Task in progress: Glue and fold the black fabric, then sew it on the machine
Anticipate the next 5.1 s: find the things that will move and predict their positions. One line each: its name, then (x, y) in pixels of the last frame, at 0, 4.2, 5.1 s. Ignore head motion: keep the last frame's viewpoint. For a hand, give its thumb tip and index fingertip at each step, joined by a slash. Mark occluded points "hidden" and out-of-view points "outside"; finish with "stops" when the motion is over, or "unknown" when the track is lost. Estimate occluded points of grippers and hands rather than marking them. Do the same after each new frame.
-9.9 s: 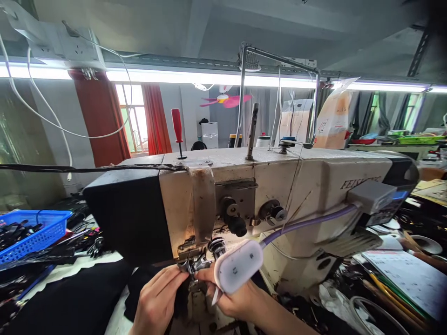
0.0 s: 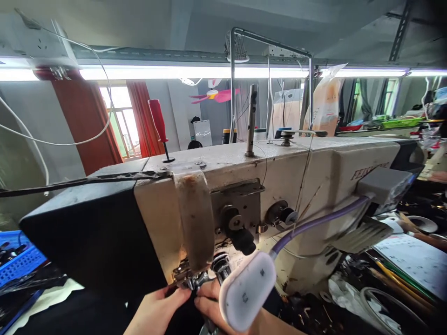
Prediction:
metal thread snips: hidden (221, 309) (231, 325)
left hand: (192, 283)/(193, 290) (185, 309)/(195, 303) (173, 301)/(188, 293)
right hand: (204, 316)/(196, 310) (214, 304)/(207, 303) (226, 317)/(218, 309)

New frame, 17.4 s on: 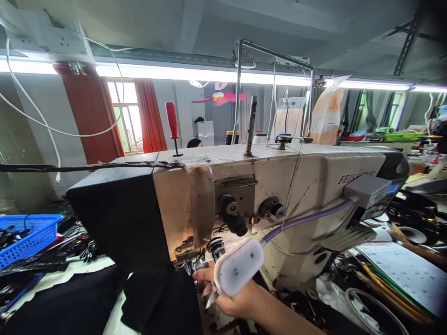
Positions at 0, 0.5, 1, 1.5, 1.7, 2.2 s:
metal thread snips: (212, 297) (211, 298) (211, 297) (218, 305) (223, 323) (234, 319)
black fabric piece: (180, 296) (181, 289) (187, 292) (182, 294) (181, 298) (180, 307)
right hand: (212, 290)/(206, 296) (211, 288)/(201, 290) (210, 288)/(201, 289) (216, 291)/(205, 292) (224, 328)/(216, 325) (237, 328)/(224, 310)

